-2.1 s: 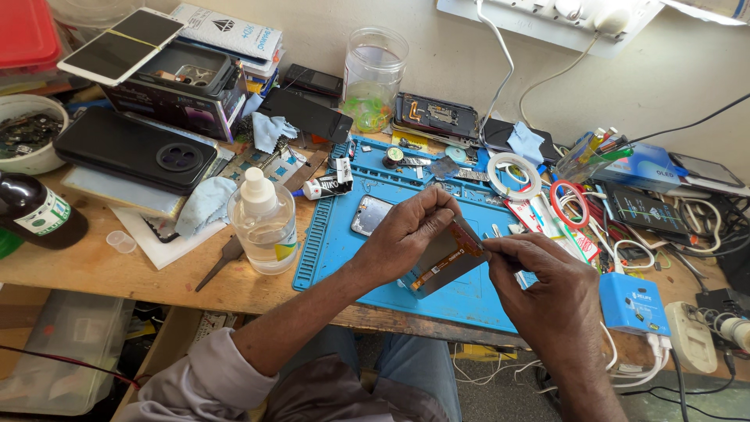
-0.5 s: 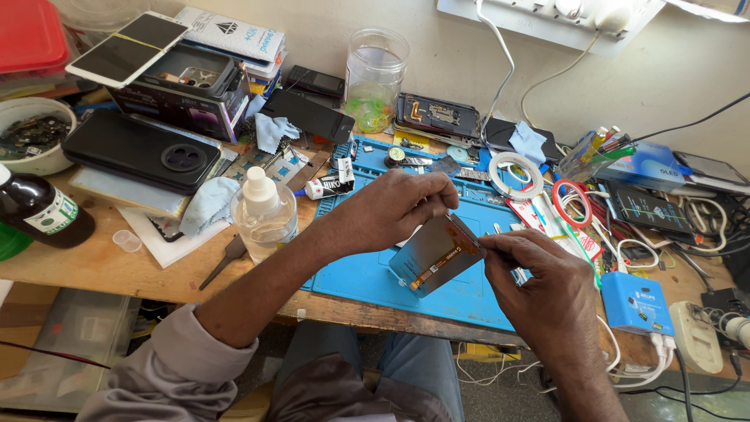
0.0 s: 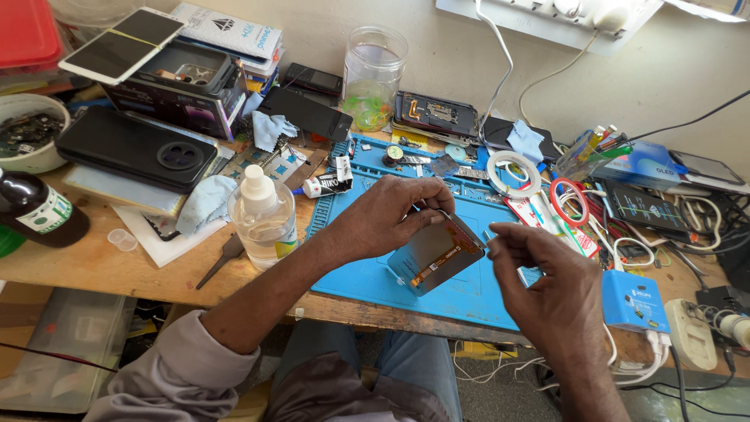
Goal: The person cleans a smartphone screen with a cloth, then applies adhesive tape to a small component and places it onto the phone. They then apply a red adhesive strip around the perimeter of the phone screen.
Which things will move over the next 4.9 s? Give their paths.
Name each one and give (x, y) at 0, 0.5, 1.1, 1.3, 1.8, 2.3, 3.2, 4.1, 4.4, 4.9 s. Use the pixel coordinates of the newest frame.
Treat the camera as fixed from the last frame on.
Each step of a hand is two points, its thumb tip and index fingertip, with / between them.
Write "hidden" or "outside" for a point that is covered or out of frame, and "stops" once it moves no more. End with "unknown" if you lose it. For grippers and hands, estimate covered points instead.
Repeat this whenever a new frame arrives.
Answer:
right hand: (495, 250)/(497, 225) (488, 226)/(487, 213) (462, 226)/(463, 224) (464, 228)/(463, 222) (481, 236)/(481, 228) (484, 240)/(484, 224) (458, 231)/(464, 220) (483, 245)/(483, 228) (482, 245)/(480, 229) (468, 232)/(471, 222)

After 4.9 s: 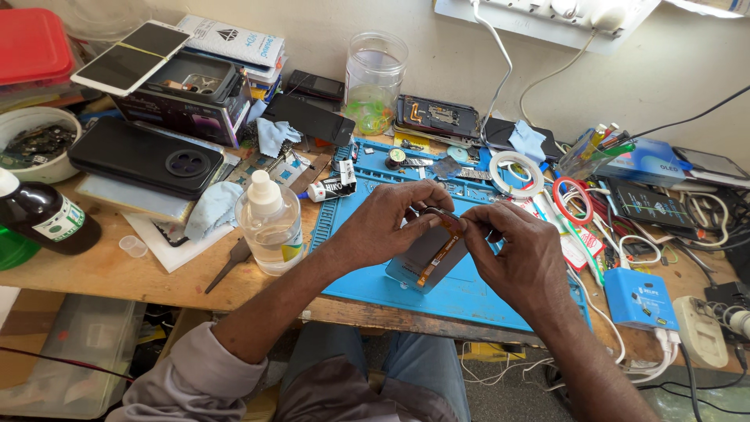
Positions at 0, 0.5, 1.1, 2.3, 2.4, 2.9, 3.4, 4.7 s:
left hand: (440, 220)/(449, 207) (436, 218)/(447, 210) (436, 231)/(440, 212) (438, 232)/(439, 205) (438, 233)/(439, 205) (435, 231)/(438, 206) (453, 226)/(452, 219) (445, 232)/(441, 222)
right hand: (463, 226)/(467, 217) (466, 238)/(458, 223) (471, 233)/(467, 232) (455, 236)/(457, 219) (456, 233)/(455, 221) (467, 207)/(460, 201) (465, 235)/(463, 226) (473, 243)/(465, 214)

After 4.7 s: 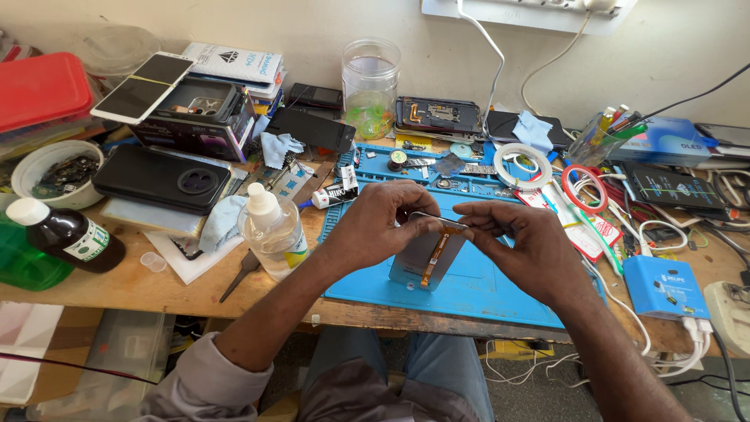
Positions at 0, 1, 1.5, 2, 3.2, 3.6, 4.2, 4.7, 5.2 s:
phone screen panel with orange flex cable: (427, 252) (425, 257) (426, 256) (426, 250) (442, 278) (451, 281) (428, 269) (541, 291) (551, 176)
left hand: (437, 227)/(433, 218) (421, 228)/(431, 221) (415, 225)/(427, 215) (413, 219)/(420, 209) (441, 224)/(425, 234) (415, 242)/(433, 228) (369, 236)/(376, 245) (410, 302)/(421, 303) (376, 272)/(375, 249)
right hand: (466, 236)/(458, 208) (457, 239)/(457, 228) (466, 240)/(461, 221) (468, 219)/(465, 208) (451, 259)/(443, 250) (457, 258)/(448, 253) (621, 302)/(552, 259) (544, 299)/(546, 284) (558, 162)/(553, 164)

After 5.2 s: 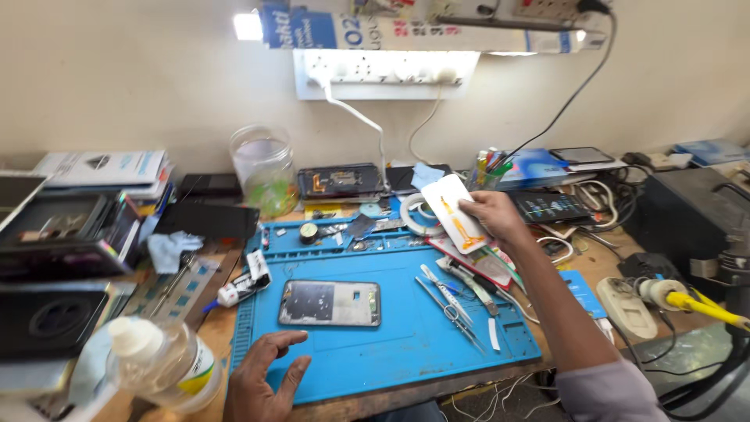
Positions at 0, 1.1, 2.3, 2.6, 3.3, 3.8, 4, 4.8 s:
phone screen panel with orange flex cable: (455, 215) (423, 187) stops
black and silver phone chassis: (330, 304) (363, 303) (354, 326) (348, 336) (350, 333) (355, 350) stops
red tape roll: (484, 224) (484, 224) (506, 271) (502, 276) stops
small crumpled white cloth: hidden hidden hidden hidden (474, 231) (410, 340) (368, 365) (188, 297)
clear pump bottle with white cap: (164, 366) (164, 366) (164, 366) (164, 366) (164, 366) (164, 366) (164, 366) (195, 324)
left hand: (308, 355)/(302, 330) (356, 335)/(345, 273) (327, 376)/(290, 302) (322, 386)/(290, 318) (316, 380)/(285, 320) (394, 337)/(394, 321) (363, 364)/(356, 350) (237, 310)/(153, 294)
right hand: (457, 201)/(453, 203) (446, 187)/(450, 184) (508, 301)/(506, 288) (520, 266)/(517, 257) (481, 231)/(480, 232) (422, 335)/(417, 317) (387, 372)/(379, 345) (185, 302)/(163, 279)

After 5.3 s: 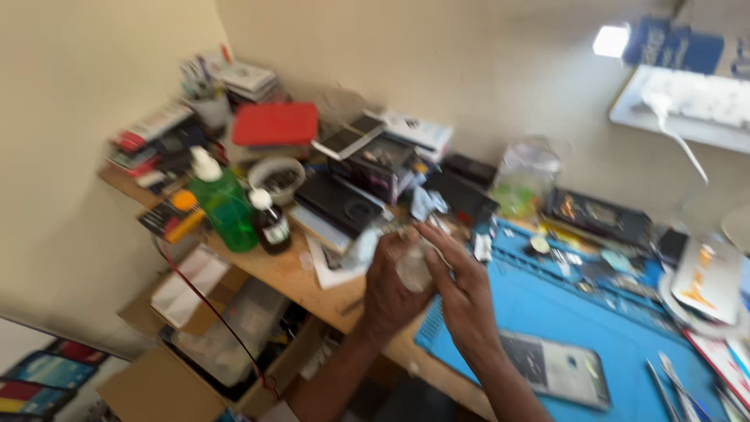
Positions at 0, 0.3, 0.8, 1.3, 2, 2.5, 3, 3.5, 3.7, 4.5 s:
black and silver phone chassis: (548, 369) (548, 369) (536, 346) (534, 340) (533, 346) (527, 348) (532, 352) (534, 358) (535, 360) (545, 359)
small crumpled white cloth: (427, 246) (514, 293) (505, 339) (505, 337) (505, 336) (523, 381) (494, 375) (498, 380) (505, 386) (609, 408)
left hand: (439, 265)/(396, 223) (472, 359)/(431, 293) (500, 385)/(490, 293) (500, 382)/(488, 289) (497, 380)/(485, 289) (500, 383)/(485, 299) (484, 381)/(491, 310) (481, 382)/(490, 317) (483, 381)/(491, 317) (497, 390)/(500, 314)
right hand: (425, 252)/(419, 225) (510, 296)/(512, 279) (518, 342)/(507, 330) (531, 335)/(523, 317) (504, 331)/(505, 314) (528, 389)/(530, 368) (506, 387)/(500, 365) (518, 393)/(507, 373) (530, 397)/(526, 380) (611, 417)/(612, 397)

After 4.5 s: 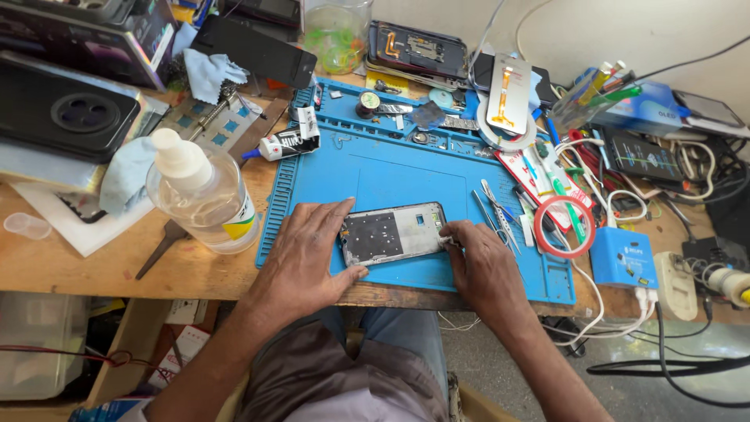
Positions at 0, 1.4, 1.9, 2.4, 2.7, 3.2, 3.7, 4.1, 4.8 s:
small crumpled white cloth: (448, 241) (397, 242) (393, 223) (366, 221) (358, 224) (377, 218) (395, 238) (368, 263) (457, 231)
left hand: (360, 272)/(346, 199) (367, 262)/(358, 196) (369, 267)/(358, 202) (366, 273)/(354, 196) (369, 274)/(352, 194) (369, 273)/(350, 191) (369, 274)/(350, 195) (369, 281)/(354, 204) (365, 274)/(360, 211)
right hand: (450, 248)/(449, 233) (411, 234)/(408, 228) (403, 230)/(406, 228) (378, 225)/(374, 211) (371, 227)/(365, 210) (374, 219)/(377, 197) (395, 240)/(393, 221) (372, 266)/(366, 248) (457, 238)/(458, 221)

